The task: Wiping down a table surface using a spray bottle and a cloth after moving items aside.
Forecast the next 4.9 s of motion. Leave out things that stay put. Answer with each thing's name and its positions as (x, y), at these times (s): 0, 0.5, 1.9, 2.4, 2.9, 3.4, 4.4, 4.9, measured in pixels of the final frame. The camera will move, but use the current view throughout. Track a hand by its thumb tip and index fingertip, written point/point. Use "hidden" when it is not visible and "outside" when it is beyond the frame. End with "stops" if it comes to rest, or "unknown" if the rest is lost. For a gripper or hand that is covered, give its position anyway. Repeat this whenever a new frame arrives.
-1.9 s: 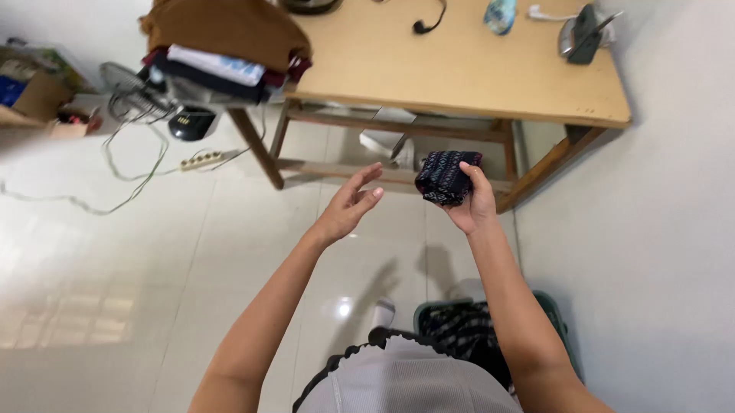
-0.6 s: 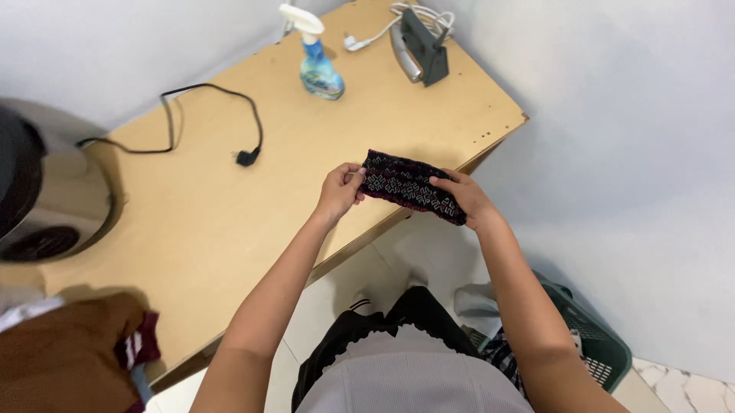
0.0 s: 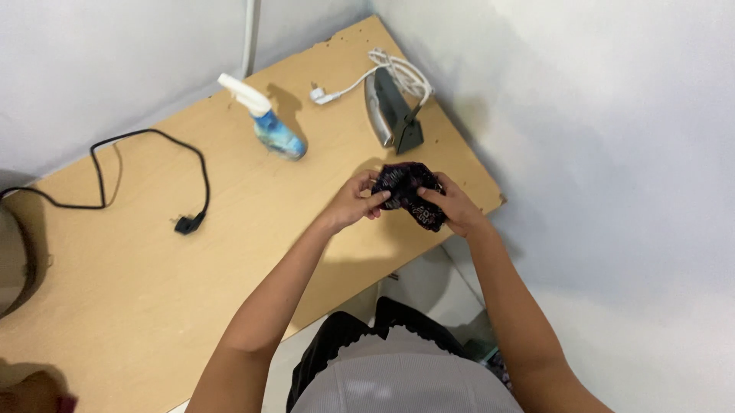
dark patterned cloth: (409, 192) (434, 161) (405, 157) (407, 179) (411, 156) (404, 180) (424, 135) (406, 190)
gray iron with white cord: (393, 111) (393, 111) (362, 107) (370, 125) (360, 138) (366, 119) (379, 142) (375, 133)
left hand: (387, 193)/(386, 181) (394, 142)/(385, 136) (373, 106)/(372, 103) (390, 152)/(377, 129) (354, 171)/(359, 163) (354, 164)/(361, 163) (371, 173)/(379, 167) (364, 168)/(372, 166)
right hand: (421, 189)/(419, 178) (459, 163)/(453, 154) (417, 146)/(388, 133) (412, 160)/(380, 109) (412, 121)/(436, 102) (405, 134)/(406, 106) (412, 86)/(396, 60) (409, 158)/(396, 140)

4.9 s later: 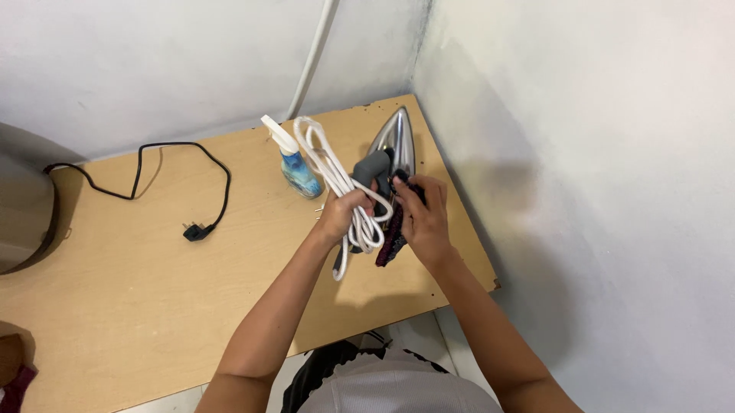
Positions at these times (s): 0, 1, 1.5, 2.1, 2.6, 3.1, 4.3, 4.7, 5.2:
dark patterned cloth: (396, 226) (448, 234) (419, 236) (409, 253) (368, 203) (416, 222) (344, 288) (266, 329) (260, 303)
gray iron with white cord: (379, 172) (370, 201) (363, 219) (354, 189) (355, 186) (377, 220) (290, 183) (245, 194) (201, 194)
left hand: (364, 200)/(371, 200) (375, 216)/(366, 195) (353, 216)/(355, 197) (319, 175)/(327, 171) (323, 176)/(336, 176) (349, 188)/(350, 197) (253, 184)/(258, 177) (209, 194)/(216, 188) (169, 198)/(173, 202)
right hand: (404, 200)/(395, 181) (443, 187)/(427, 192) (404, 206)/(392, 212) (396, 199)/(383, 194) (374, 209)/(370, 201) (378, 129)/(378, 120) (343, 233)/(339, 230) (267, 265)/(266, 262) (269, 245)/(270, 242)

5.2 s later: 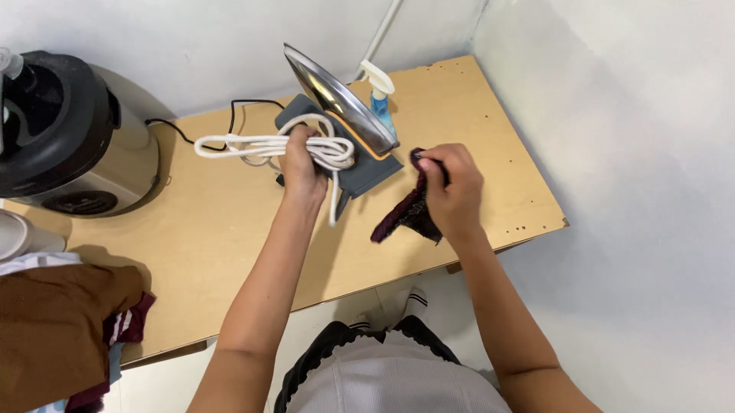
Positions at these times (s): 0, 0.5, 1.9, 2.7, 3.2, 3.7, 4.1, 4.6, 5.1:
dark patterned cloth: (413, 212) (370, 235) (396, 208) (387, 224) (375, 227) (379, 215) (382, 241) (414, 228) (520, 262)
gray iron with white cord: (336, 126) (334, 128) (363, 147) (335, 136) (311, 122) (304, 127) (298, 141) (339, 155) (480, 205)
left hand: (309, 129)/(313, 133) (311, 136)/(315, 140) (320, 145)/(322, 156) (295, 147)/(299, 155) (273, 130)/(285, 123) (262, 138)/(274, 140) (267, 129)/(288, 112) (297, 151)/(313, 145) (459, 197)/(458, 193)
right hand: (425, 158)/(426, 156) (373, 184)/(375, 178) (409, 167)/(420, 153) (398, 190)/(397, 177) (381, 204)/(371, 191) (386, 205)/(376, 193) (382, 199)/(374, 188) (422, 182)/(417, 173) (546, 234)/(546, 229)

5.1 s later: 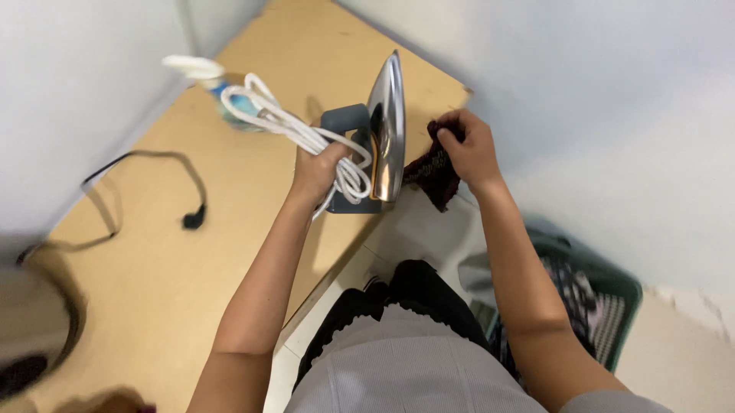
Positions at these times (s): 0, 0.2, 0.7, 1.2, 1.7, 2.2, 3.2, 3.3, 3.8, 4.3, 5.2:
dark patterned cloth: (436, 170) (519, 195) (675, 288) (649, 345) (655, 368) (638, 324) (463, 210) (441, 203) (376, 145) (364, 129) (404, 59)
gray iron with white cord: (370, 143) (483, 157) (629, 221) (633, 268) (644, 313) (600, 309) hidden hidden hidden hidden hidden
blue spray bottle with white trigger: (225, 94) (225, 94) (225, 94) (225, 94) (225, 94) (225, 94) (225, 94) (225, 94) (225, 94) (225, 94) (244, 87)
left hand: (345, 149)/(343, 145) (464, 157)/(468, 134) (612, 222)/(605, 210) (611, 293)/(610, 279) (624, 332)/(633, 314) (577, 250)/(574, 235) (384, 189)/(379, 176) (358, 188)/(355, 175) (296, 168)/(289, 157) (289, 144)/(289, 139) (257, 64)/(209, 73)
right hand: (442, 130)/(439, 126) (536, 153)/(533, 150) (722, 265)/(725, 262) (693, 343)/(698, 341) (685, 363)/(687, 362) (676, 324)/(676, 321) (477, 172)/(471, 169) (450, 163)/(444, 161) (393, 107)/(400, 96) (340, 138)/(361, 111) (380, 66)/(396, 40)

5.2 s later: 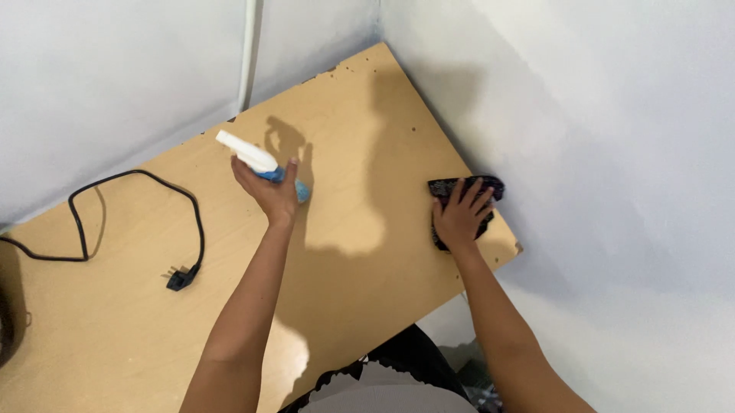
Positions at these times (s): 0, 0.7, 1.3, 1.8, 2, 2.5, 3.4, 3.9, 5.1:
dark patterned cloth: (464, 204) (415, 127) (380, 75) (342, 102) (295, 121) (257, 147) (318, 175) (377, 132) (259, 169)
blue spray bottle with white trigger: (271, 171) (297, 143) (273, 152) (248, 182) (231, 203) (228, 214) (264, 156) (278, 135) (221, 212)
left hand: (296, 158)/(234, 152) (309, 121)/(293, 117) (280, 130)/(262, 125) (251, 161)/(234, 157) (231, 185)/(213, 181) (229, 201)/(211, 197) (278, 145)/(252, 137) (297, 125)/(267, 116) (232, 197)/(207, 198)
right hand: (435, 199)/(464, 178) (392, 131)/(410, 101) (359, 80)/(371, 52) (320, 108)/(338, 80) (276, 131)/(283, 99) (256, 167)/(237, 144) (303, 204)/(294, 181) (372, 153)/(369, 128) (259, 193)/(249, 178)

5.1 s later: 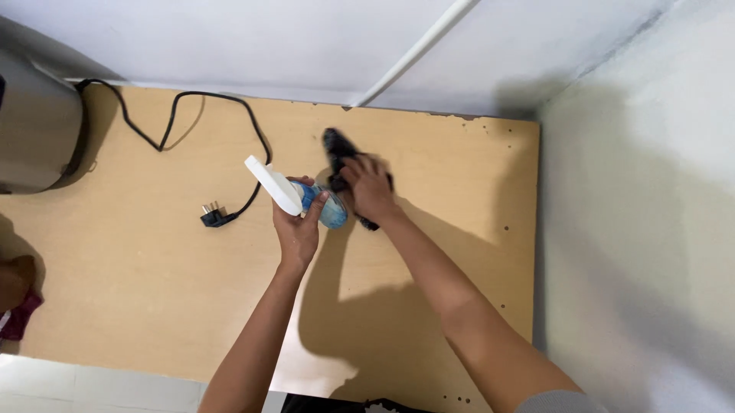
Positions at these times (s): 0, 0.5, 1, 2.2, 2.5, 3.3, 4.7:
dark patterned cloth: (354, 170) (533, 184) (527, 221) (530, 213) (528, 239) (405, 271) (270, 325)
blue spray bottle with white trigger: (305, 197) (419, 181) (446, 184) (457, 171) (482, 150) (504, 141) (504, 141)
left hand: (326, 193)/(304, 181) (455, 193)/(440, 164) (491, 192)/(478, 165) (504, 178)/(486, 148) (535, 169)/(514, 136) (337, 242)/(325, 211) (160, 358)/(161, 345)
right hand: (341, 191)/(341, 173) (516, 189)/(545, 169) (505, 227)/(526, 203) (508, 221)/(535, 197) (510, 248)/(533, 224) (389, 283)/(395, 253) (255, 347)/(254, 314)

